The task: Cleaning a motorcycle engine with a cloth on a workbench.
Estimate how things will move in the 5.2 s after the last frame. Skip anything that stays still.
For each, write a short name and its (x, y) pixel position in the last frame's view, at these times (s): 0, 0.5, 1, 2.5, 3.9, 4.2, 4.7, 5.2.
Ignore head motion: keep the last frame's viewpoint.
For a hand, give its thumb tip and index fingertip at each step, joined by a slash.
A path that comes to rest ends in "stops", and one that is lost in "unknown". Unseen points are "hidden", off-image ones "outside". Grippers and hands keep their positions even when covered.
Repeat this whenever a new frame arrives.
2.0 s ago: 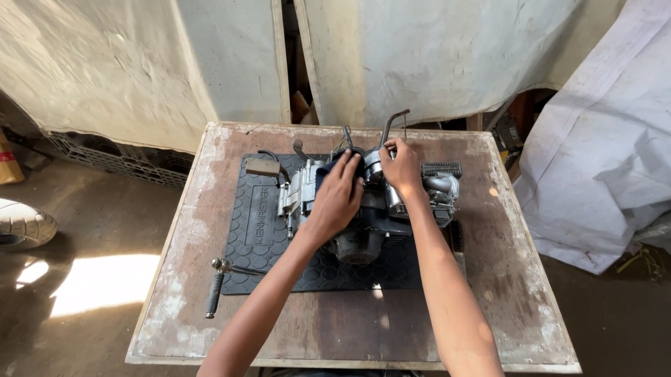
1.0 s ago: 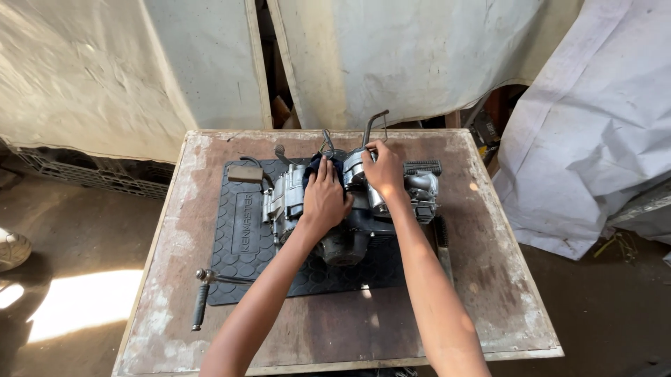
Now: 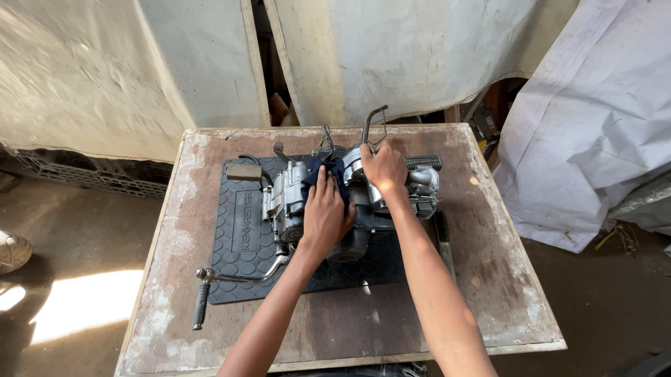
dark blue cloth: (324, 177) (324, 171) (323, 180) (284, 180) (283, 192) (290, 171) (291, 183) (286, 184)
left hand: (352, 204)/(332, 179) (352, 195)/(331, 171) (351, 209)/(332, 185) (313, 184)/(280, 173) (333, 189)/(285, 155) (346, 175)/(307, 132) (346, 193)/(313, 147) (334, 175)/(296, 149)

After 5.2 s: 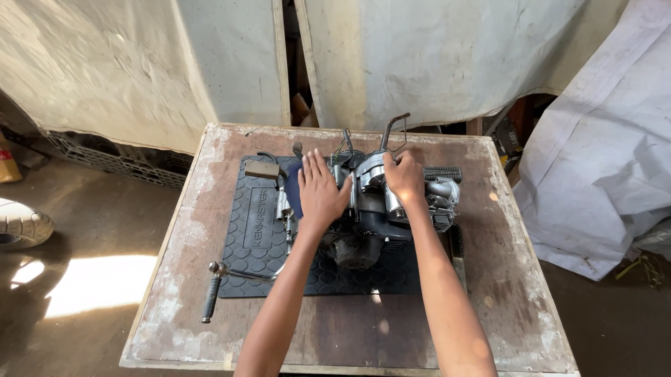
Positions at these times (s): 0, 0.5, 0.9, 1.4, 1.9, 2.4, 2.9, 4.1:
dark blue cloth: (302, 185) (302, 180) (312, 192) (331, 175) (331, 167) (327, 168) (328, 169) (333, 166)
left hand: (351, 180)/(315, 151) (354, 177)/(324, 140) (359, 200)/(324, 156) (349, 188)/(322, 164) (357, 182)/(330, 155) (359, 186)/(331, 159) stops

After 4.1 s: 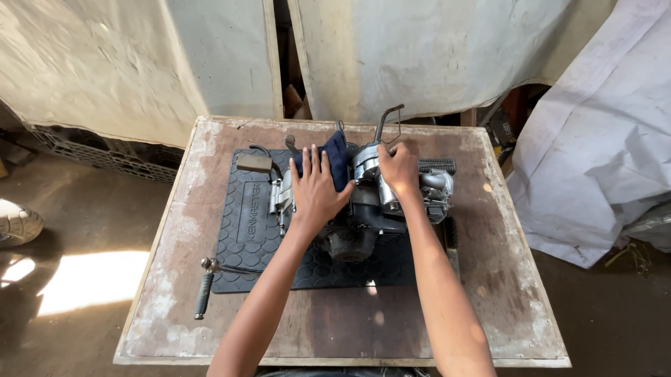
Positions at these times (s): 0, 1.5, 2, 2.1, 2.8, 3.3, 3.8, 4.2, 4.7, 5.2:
left hand: (353, 184)/(324, 154) (353, 190)/(327, 160) (353, 201)/(326, 169) (351, 202)/(325, 171) (352, 205)/(327, 166) (354, 184)/(331, 152) (347, 188)/(330, 156) (344, 196)/(327, 164) (347, 172)/(334, 146) (343, 202)/(328, 170)

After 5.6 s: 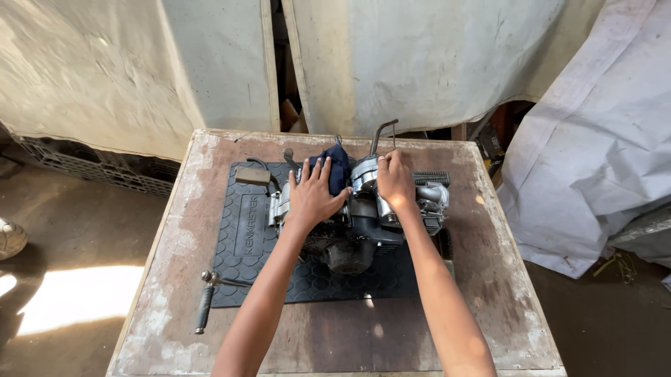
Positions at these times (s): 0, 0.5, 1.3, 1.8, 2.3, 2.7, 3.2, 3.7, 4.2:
dark blue cloth: (329, 171) (324, 179) (326, 181) (331, 162) (328, 179) (330, 163) (326, 177) (285, 212) (300, 188)
left hand: (350, 192)/(329, 160) (346, 215)/(324, 181) (345, 219)/(324, 184) (356, 178)/(326, 159) (354, 210)/(325, 182) (354, 190)/(326, 163) (345, 212)/(324, 182) (351, 218)/(319, 183) (324, 182)/(319, 143)

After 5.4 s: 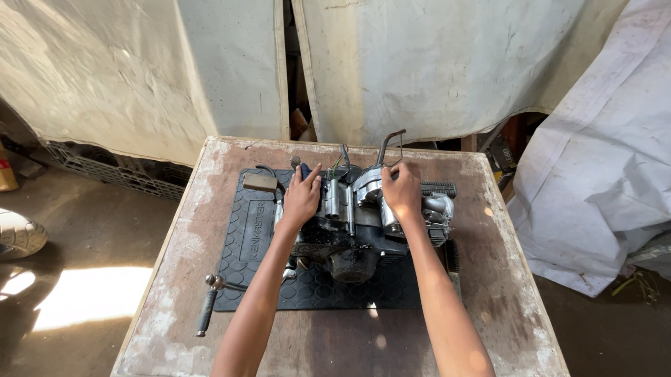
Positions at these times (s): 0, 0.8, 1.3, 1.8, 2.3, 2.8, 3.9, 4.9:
dark blue cloth: (303, 183) (305, 180) (308, 178) (307, 181) (308, 174) (310, 182) (309, 177) (315, 176)
left hand: (319, 177)/(321, 165) (323, 176)/(325, 166) (319, 178)/(321, 164) (319, 180)/(315, 168) (319, 172)/(317, 159) (321, 192)/(319, 166) (349, 191)/(324, 169) (349, 190)/(330, 167)

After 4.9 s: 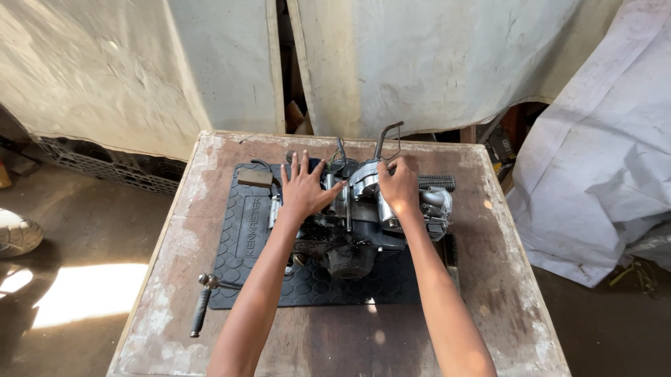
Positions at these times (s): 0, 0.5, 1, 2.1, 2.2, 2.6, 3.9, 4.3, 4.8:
dark blue cloth: (308, 173) (304, 190) (310, 173) (310, 171) (312, 169) (309, 174) (308, 194) (319, 175) (313, 187)
left hand: (344, 186)/(324, 162) (337, 202)/(317, 174) (329, 182)/(325, 164) (316, 170)/(310, 160) (318, 167)/(313, 158) (316, 177)/(310, 164) (341, 227)/(315, 185) (344, 180)/(320, 163) (345, 212)/(322, 173)

